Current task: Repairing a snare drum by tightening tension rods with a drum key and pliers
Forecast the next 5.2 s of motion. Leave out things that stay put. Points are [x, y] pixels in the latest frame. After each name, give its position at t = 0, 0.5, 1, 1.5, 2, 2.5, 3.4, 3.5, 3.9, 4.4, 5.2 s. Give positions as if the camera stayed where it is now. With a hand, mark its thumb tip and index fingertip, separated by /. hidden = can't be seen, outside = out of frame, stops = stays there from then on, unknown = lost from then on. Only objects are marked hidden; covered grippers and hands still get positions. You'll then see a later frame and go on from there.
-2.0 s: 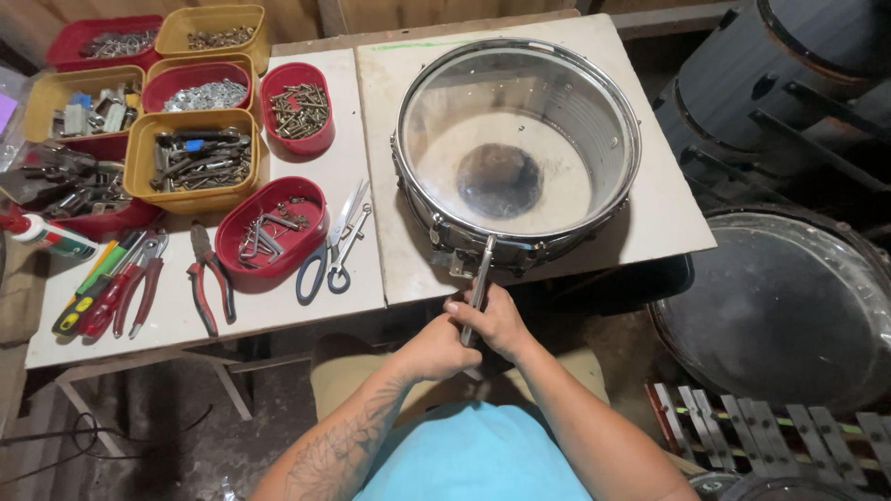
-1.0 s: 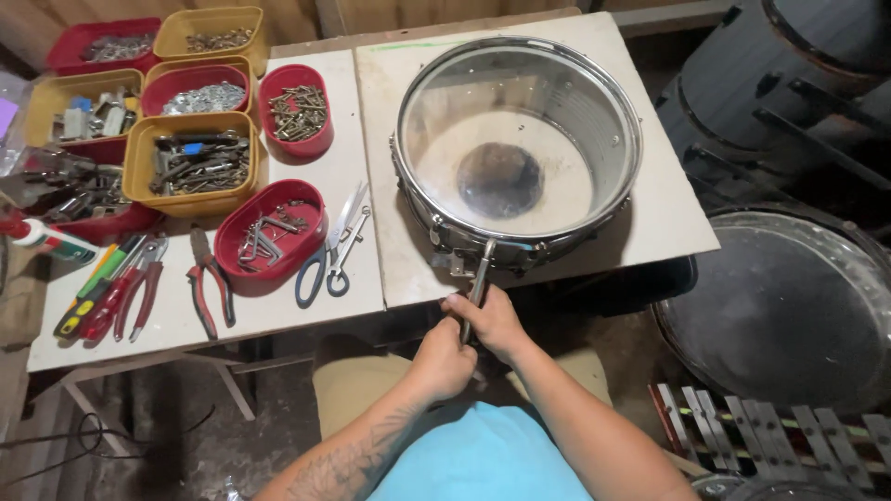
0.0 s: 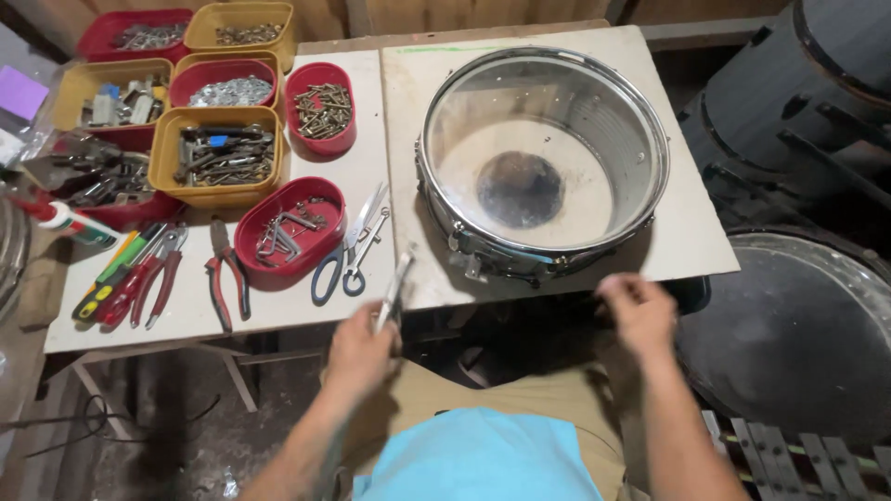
chrome snare drum with clear head: [540, 160] [540, 160] [543, 165] [570, 175] [557, 176] [557, 176] [552, 173] [552, 173] [550, 172] [567, 162] [579, 158]
silver locking pliers: [394, 291] [391, 241] [405, 237] stops
left hand: [392, 329]/[390, 310] [375, 260]/[364, 253] [472, 218]/[452, 220] [455, 127]/[455, 121] [401, 78]/[407, 92] [385, 224]/[378, 222] [435, 185]/[417, 165] [429, 181]/[416, 159] [430, 176]/[427, 155] [512, 231]/[476, 228] [388, 246]/[385, 240]
right hand: [600, 282]/[604, 283] [638, 208]/[643, 226] [640, 191]/[636, 201] [539, 291]/[540, 299] [568, 321]/[567, 313] [677, 292]/[687, 283] [580, 300]/[598, 271] [574, 304]/[589, 276] [567, 306]/[585, 275] [662, 229]/[680, 205] [500, 247]/[519, 215]

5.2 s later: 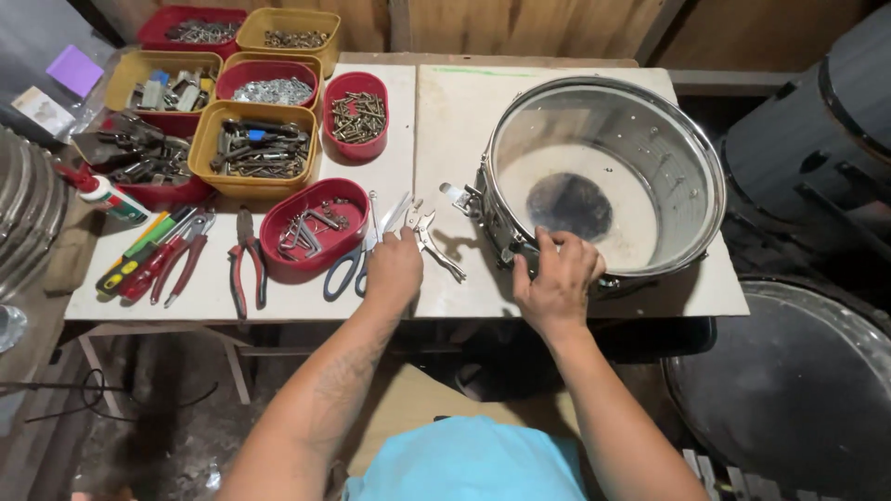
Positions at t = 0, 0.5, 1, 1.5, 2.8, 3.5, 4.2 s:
silver locking pliers: [426, 242] [419, 277] [465, 322] [506, 315] [490, 287] stops
left hand: [405, 249]/[403, 243] [415, 300]/[407, 290] [458, 366]/[460, 344] [507, 367]/[499, 317] [462, 336]/[491, 302] [464, 342]/[473, 323] [478, 344]/[486, 327]
right hand: [517, 260]/[538, 231] [555, 265]/[570, 256] [563, 304]/[567, 296] [494, 288]/[506, 301] [490, 271]/[497, 297] [481, 277]/[483, 298] [466, 288]/[474, 299]

